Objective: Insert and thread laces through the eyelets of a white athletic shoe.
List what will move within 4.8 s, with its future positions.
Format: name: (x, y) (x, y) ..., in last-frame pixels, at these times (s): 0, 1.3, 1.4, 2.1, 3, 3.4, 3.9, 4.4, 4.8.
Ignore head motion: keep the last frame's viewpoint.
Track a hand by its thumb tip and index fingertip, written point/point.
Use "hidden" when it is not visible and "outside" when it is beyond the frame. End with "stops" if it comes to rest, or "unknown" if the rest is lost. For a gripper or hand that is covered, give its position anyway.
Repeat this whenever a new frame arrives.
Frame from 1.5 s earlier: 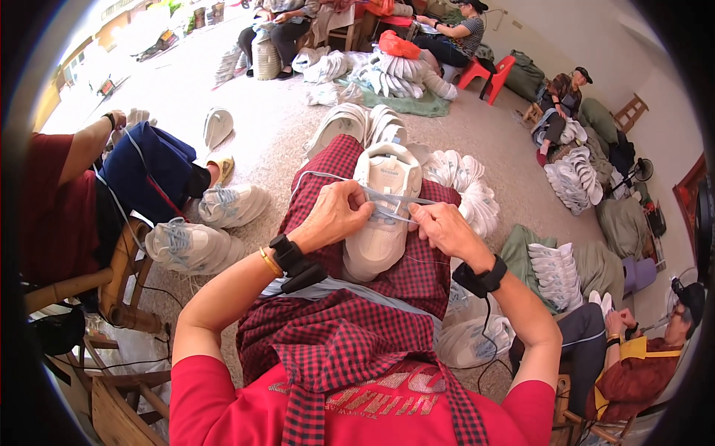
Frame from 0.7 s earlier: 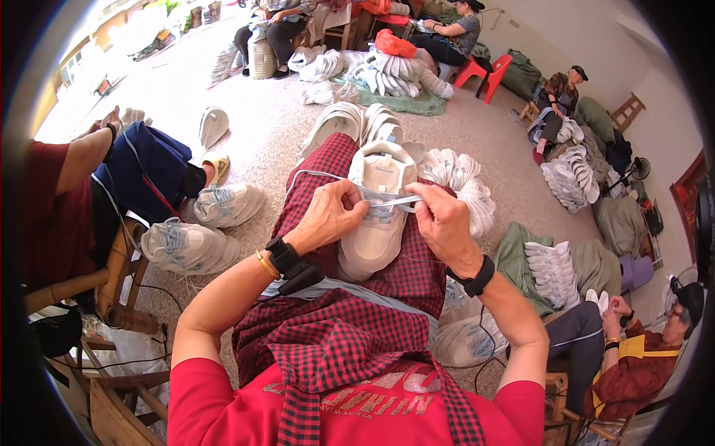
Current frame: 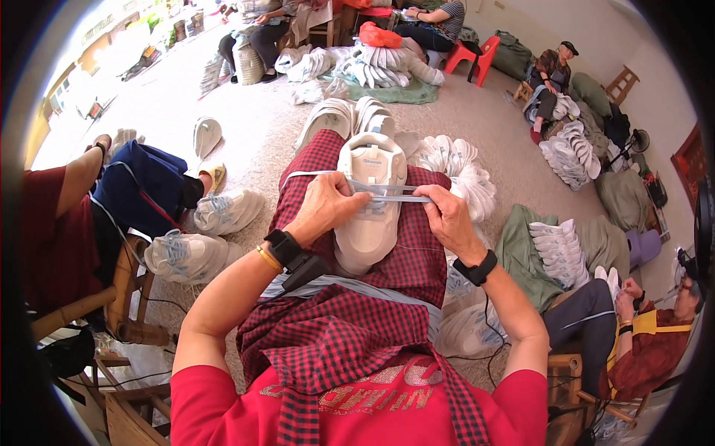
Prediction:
left hand: (363, 198)/(343, 203) (296, 174)/(290, 180) (289, 170)/(282, 178) (264, 143)/(259, 137) (336, 197)/(340, 173) (335, 185)/(335, 176) (327, 176)/(317, 183) (381, 158)/(367, 172) (354, 164)/(355, 175)
right hand: (428, 200)/(421, 193) (426, 201)/(423, 196) (424, 201)/(421, 197) (382, 198)/(399, 181) (393, 199)/(397, 180) (401, 195)/(407, 187) (416, 178)/(413, 176) (382, 202)/(376, 194) (374, 188)/(377, 180)

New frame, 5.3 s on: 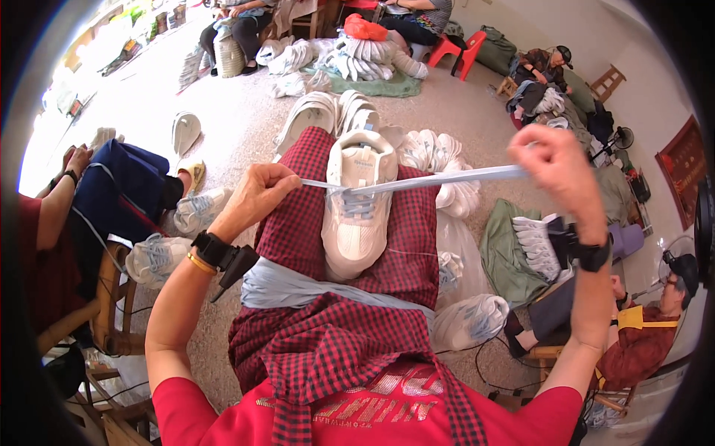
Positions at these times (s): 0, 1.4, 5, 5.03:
light blue shoelace: (357, 195) (345, 200) (372, 214) (368, 211)
left hand: (298, 182)/(296, 190) (340, 211)/(335, 164) (176, 155)/(177, 126) (218, 155)/(226, 131)
right hand: (511, 152)/(514, 158) (366, 215)/(368, 205) (463, 195)/(464, 188) (442, 194)/(443, 187)

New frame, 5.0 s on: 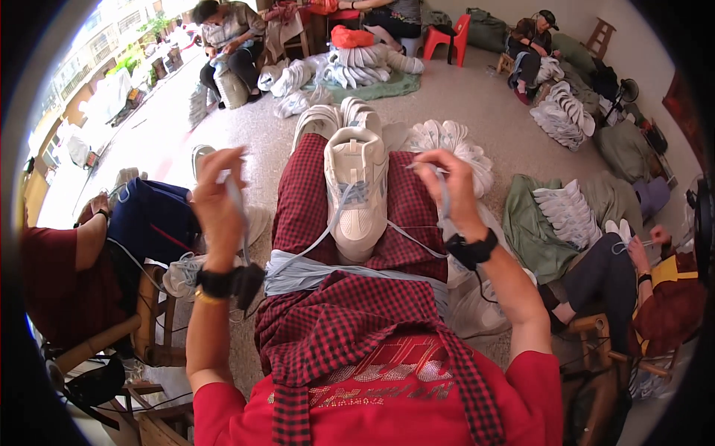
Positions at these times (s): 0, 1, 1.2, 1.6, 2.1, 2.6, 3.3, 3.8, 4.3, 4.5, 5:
left hand: (221, 172)/(223, 152) (327, 191)/(327, 187) (326, 191)/(325, 188) (325, 185)/(332, 167) (323, 183)/(329, 173) (328, 171)/(346, 153) (334, 177)/(332, 176) (342, 181)/(339, 179) (341, 180)/(336, 171) (342, 179)/(338, 168) (335, 170)/(333, 163)
right hand: (426, 167)/(426, 161) (373, 181)/(372, 175) (373, 182)/(372, 176) (377, 172)/(373, 168) (345, 179)/(343, 170) (420, 144)/(421, 138) (358, 160)/(351, 148) (365, 166)/(355, 161) (361, 168)/(350, 156) (347, 171)/(347, 159) (476, 130)/(473, 124)

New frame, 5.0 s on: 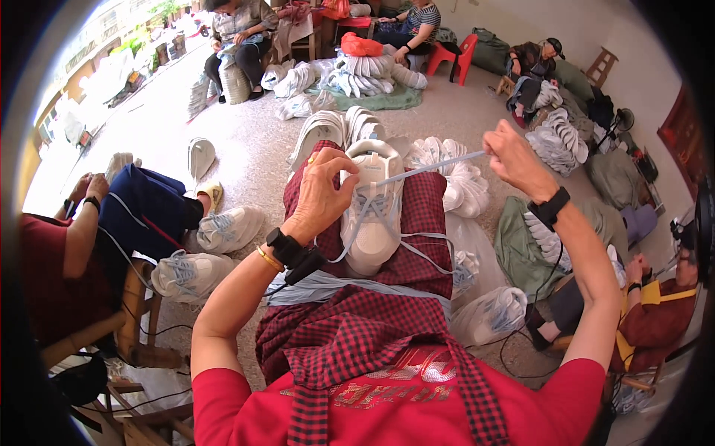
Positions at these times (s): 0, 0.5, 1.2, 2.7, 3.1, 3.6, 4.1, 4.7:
left hand: (356, 180)/(355, 172) (372, 173)/(371, 173) (355, 158)/(355, 157) (373, 163)/(368, 168) (369, 173)/(367, 167) (359, 183)/(369, 162) (357, 189)/(359, 185) (356, 190)/(364, 181)
right hand: (494, 156)/(493, 151) (394, 197)/(385, 163) (392, 204)/(399, 173) (391, 185)/(388, 182) (385, 190)/(383, 186) (376, 190)/(381, 180) (387, 187)/(381, 174) (381, 183)/(377, 176)

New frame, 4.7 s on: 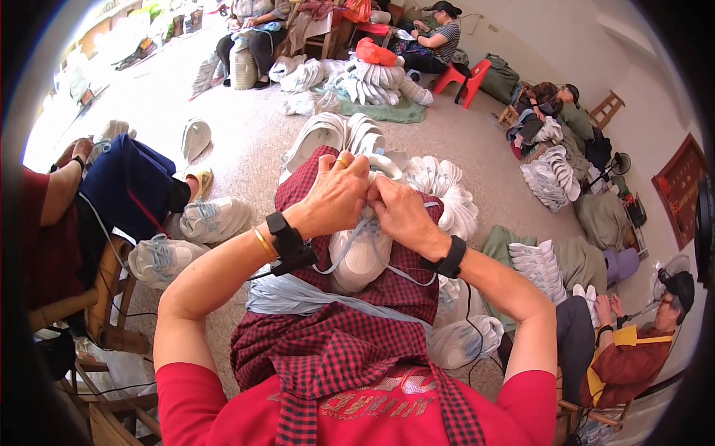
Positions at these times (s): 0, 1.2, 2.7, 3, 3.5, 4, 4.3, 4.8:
light blue shoelace: (366, 229) (363, 216) (356, 215) (360, 214) (360, 211) (366, 216) stops
left hand: (353, 203)/(362, 195) (317, 184)/(312, 176) (335, 231)/(329, 226) (314, 193)/(317, 199) (333, 197)/(335, 179) (349, 193)/(348, 191) (350, 195)/(346, 190) (352, 199)/(357, 189)
right hand: (379, 199)/(376, 192) (389, 224)/(396, 214) (373, 192)/(373, 190) (390, 192)/(383, 188) (452, 189)/(448, 174) (388, 208)/(386, 200) (385, 197)/(386, 195) (385, 202)/(384, 190)

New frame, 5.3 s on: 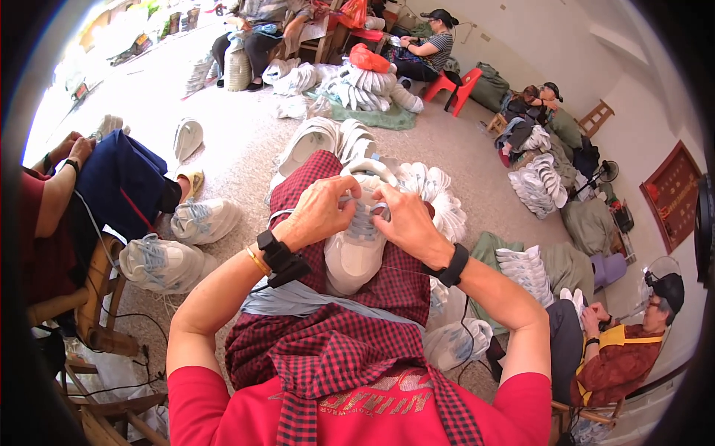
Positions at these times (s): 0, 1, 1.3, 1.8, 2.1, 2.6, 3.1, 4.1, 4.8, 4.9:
light blue shoelace: (361, 223) (361, 223) (363, 222) (361, 219) (362, 217) (356, 213) (377, 224) (387, 224) (392, 229) (378, 225)
left hand: (349, 203)/(353, 194) (346, 210)/(349, 204) (346, 204)/(343, 202) (321, 196)/(316, 203) (321, 201)/(323, 191) (285, 190)/(290, 184) (111, 145)/(117, 138) unknown
right hand: (380, 212)/(379, 194) (378, 218)/(376, 200) (379, 215)/(376, 203) (378, 204)/(376, 188) (407, 203)/(401, 195) (450, 216)/(448, 214) (521, 257)/(524, 250) (444, 225)/(443, 223) (543, 257)/(543, 245) (514, 246)/(512, 233)

